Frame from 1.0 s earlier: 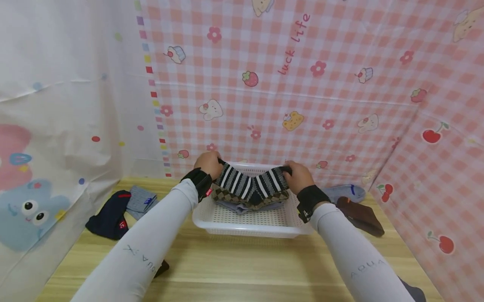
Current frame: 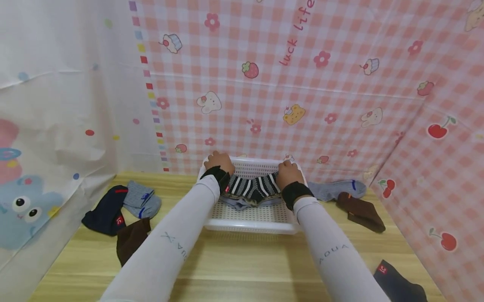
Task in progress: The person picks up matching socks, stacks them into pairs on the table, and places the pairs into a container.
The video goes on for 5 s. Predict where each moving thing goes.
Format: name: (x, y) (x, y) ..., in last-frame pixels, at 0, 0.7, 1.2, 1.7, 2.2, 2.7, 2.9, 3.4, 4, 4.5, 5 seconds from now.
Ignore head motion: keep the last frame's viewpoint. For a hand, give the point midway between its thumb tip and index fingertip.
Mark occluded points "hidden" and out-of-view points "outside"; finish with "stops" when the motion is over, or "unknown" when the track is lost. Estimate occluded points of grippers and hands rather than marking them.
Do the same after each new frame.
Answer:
brown cotton sock: (131, 239) (131, 239) (131, 239) (131, 239) (131, 239) (131, 239) (131, 239) (131, 239) (134, 258) stops
left hand: (229, 165) (232, 181) (232, 181) (238, 173) (212, 164) (163, 186) (145, 200) (137, 223) (139, 228) (144, 222) (154, 220)
right hand: (276, 171) (263, 186) (265, 188) (265, 180) (266, 171) (261, 192) (260, 202) (258, 227) (255, 236) (252, 239) (247, 244)

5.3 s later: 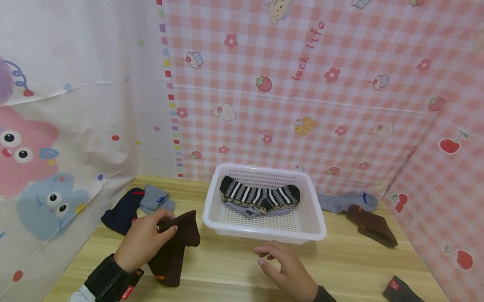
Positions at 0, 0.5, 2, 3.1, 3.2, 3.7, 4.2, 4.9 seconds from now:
brown cotton sock: (173, 246) (204, 242) (250, 255) (241, 287) (238, 288) (238, 288) (244, 287) (248, 285)
left hand: (179, 221) (204, 226) (231, 238) (212, 259) (211, 258) (212, 263) (223, 266) (230, 281)
right hand: (254, 252) (241, 260) (268, 252) (266, 287) (265, 289) (265, 283) (267, 279) (270, 282)

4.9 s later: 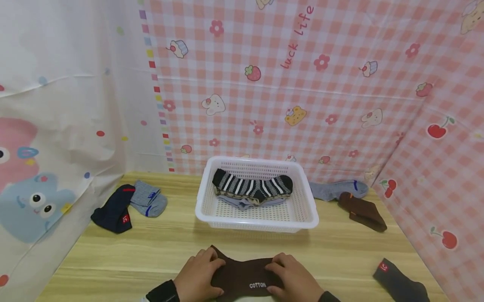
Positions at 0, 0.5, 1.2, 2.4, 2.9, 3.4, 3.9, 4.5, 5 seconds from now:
brown cotton sock: (364, 211) (364, 211) (364, 211) (365, 213) (363, 211) (357, 203) (353, 201) (351, 191) (345, 194)
left hand: (225, 274) (225, 269) (221, 253) (213, 246) (214, 246) (215, 247) (216, 249) (218, 250) (227, 252)
right hand: (264, 272) (267, 270) (319, 230) (341, 203) (346, 201) (356, 189) (359, 180) (358, 167) (356, 163)

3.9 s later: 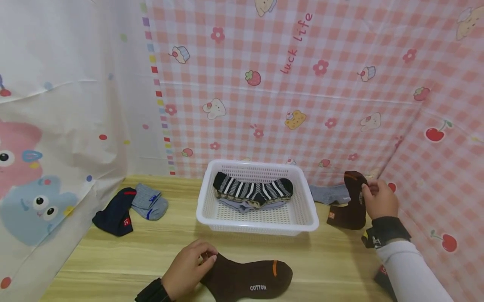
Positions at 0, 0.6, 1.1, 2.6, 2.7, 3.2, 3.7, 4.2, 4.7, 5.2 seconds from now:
brown cotton sock: (352, 204) (350, 194) (344, 197) (276, 250) (277, 249) (278, 240) (263, 227) (243, 223) (236, 234) (239, 262)
left hand: (216, 251) (219, 253) (227, 255) (259, 269) (258, 269) (248, 254) (227, 229) (209, 214) (207, 212) (213, 232)
right hand: (359, 182) (357, 169) (355, 166) (289, 215) (293, 215) (303, 211) (298, 208) (278, 208) (270, 220) (276, 243)

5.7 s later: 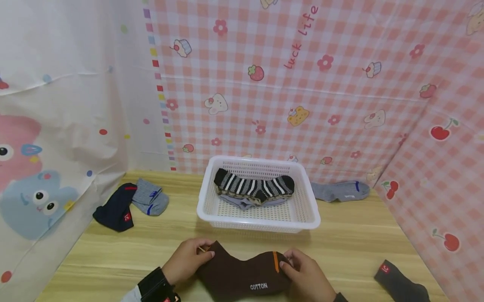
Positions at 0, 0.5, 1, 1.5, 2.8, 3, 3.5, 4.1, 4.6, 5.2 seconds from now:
brown cotton sock: (243, 275) (240, 275) (242, 275) (241, 276) (244, 277) (244, 276) (242, 279) (247, 280) (252, 237) (258, 188)
left hand: (217, 244) (212, 246) (213, 247) (227, 250) (228, 260) (224, 248) (219, 260) (214, 262) (219, 217) (228, 166)
right hand: (276, 255) (276, 264) (277, 259) (263, 259) (267, 262) (272, 255) (275, 265) (285, 268) (296, 230) (298, 181)

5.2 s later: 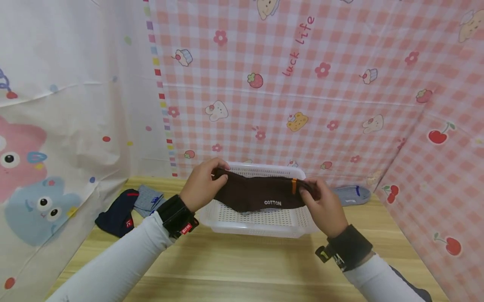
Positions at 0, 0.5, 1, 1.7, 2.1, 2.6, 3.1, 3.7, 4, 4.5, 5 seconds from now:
brown cotton sock: (258, 192) (259, 177) (261, 184) (259, 188) (258, 188) (257, 191) (257, 191) (253, 191) stops
left hand: (228, 171) (236, 155) (240, 166) (233, 176) (243, 180) (242, 191) (241, 191) (239, 170) (212, 157) (170, 177) (159, 198)
right hand: (297, 185) (290, 166) (286, 167) (282, 181) (266, 182) (264, 190) (264, 190) (266, 176) (266, 171) (260, 183) (261, 207)

